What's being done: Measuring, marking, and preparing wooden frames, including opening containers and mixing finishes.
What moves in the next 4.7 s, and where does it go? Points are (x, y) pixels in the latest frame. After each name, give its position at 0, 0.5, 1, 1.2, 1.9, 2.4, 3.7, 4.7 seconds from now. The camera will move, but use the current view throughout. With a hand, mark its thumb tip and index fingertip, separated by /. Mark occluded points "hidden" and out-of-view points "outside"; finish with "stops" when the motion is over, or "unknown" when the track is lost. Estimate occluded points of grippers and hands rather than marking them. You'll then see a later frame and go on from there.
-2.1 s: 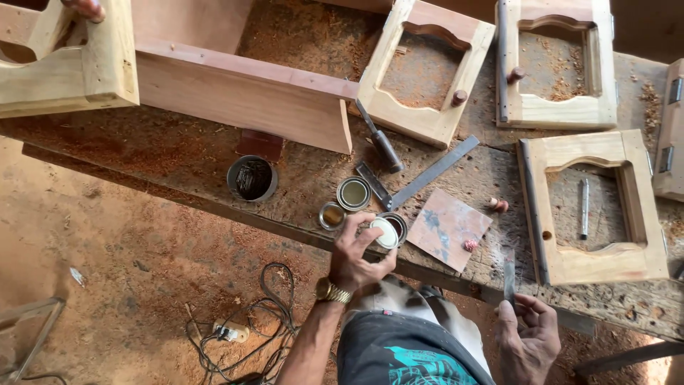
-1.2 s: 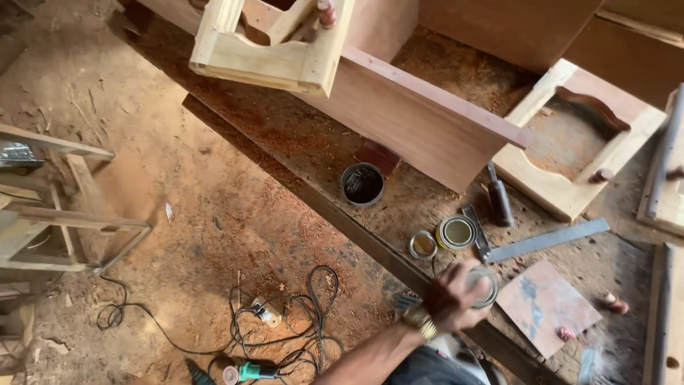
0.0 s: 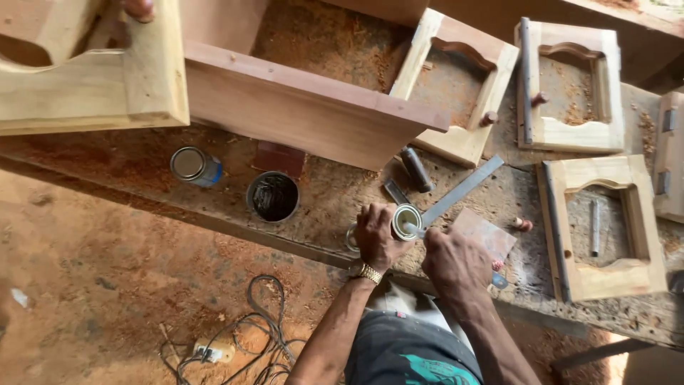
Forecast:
small open yellow tin can: (406, 221) (406, 221) (407, 231) (416, 245) (442, 248) (431, 245) (409, 236) (407, 235)
flat metal blade spatula: (421, 232) (422, 231) (455, 239) (469, 242) (465, 259) (462, 269) (424, 253) (459, 281)
left hand: (417, 234)/(396, 207) (416, 234)/(394, 210) (410, 239)/(400, 211) (416, 252)/(419, 221) (449, 258)/(440, 228) (439, 251)/(424, 221) (419, 246)/(400, 217) (426, 296)/(400, 277)
right hand: (436, 240)/(438, 246) (431, 240)/(429, 231) (424, 235)/(421, 231) (441, 247)/(432, 240) (481, 281)/(478, 266) (467, 294)/(463, 268) (435, 269)/(428, 254) (468, 280)/(460, 264)

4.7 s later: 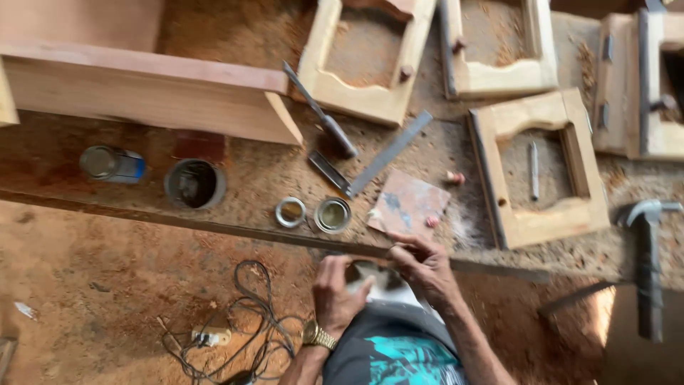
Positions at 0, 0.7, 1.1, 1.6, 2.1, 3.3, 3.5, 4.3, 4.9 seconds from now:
flat metal blade spatula: (391, 255) (460, 241) (456, 242) (451, 242) (461, 250) (453, 246) (475, 254) (468, 241) (444, 240)
square pinkish mixing board: (408, 207) (428, 217) (432, 229) (430, 228) (427, 224) (420, 217) stops
left hand: (365, 273)/(339, 257) (434, 251)/(394, 213) (444, 266)/(396, 238) (446, 264)/(398, 240) (441, 261)/(395, 239) (437, 254)/(394, 239) (431, 250)/(391, 240) (434, 256)/(393, 238) (438, 258)/(392, 238)
right hand: (398, 253)/(393, 238) (470, 258)/(469, 241) (466, 260)/(463, 245) (459, 259)/(459, 247) (471, 268)/(473, 254) (469, 279)/(461, 260) (480, 275)/(480, 256) (465, 253)/(460, 239) (452, 262)/(455, 249)

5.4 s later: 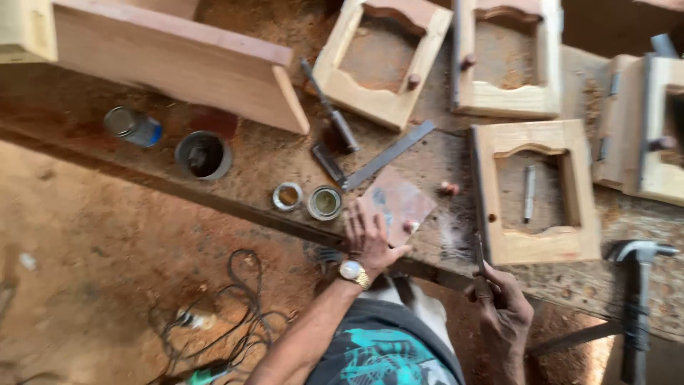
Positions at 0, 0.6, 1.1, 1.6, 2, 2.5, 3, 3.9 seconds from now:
flat metal blade spatula: (480, 262) (351, 212) (373, 217) (367, 215) (362, 219) (387, 225) (391, 205) (375, 222)
left hand: (406, 249)/(374, 213) (349, 212)/(325, 182) (351, 214)/(327, 187) (344, 216)/(325, 187) (343, 215)/(323, 180) (348, 213)/(333, 181) (340, 218)/(338, 188) (338, 223)/(326, 185)
right hand: (475, 279)/(480, 264) (362, 226)/(361, 216) (354, 215)/(359, 208) (367, 216)/(372, 220) (368, 233)/(372, 223) (375, 213)/(373, 209) (365, 203)/(364, 208) (365, 213)/(365, 210)

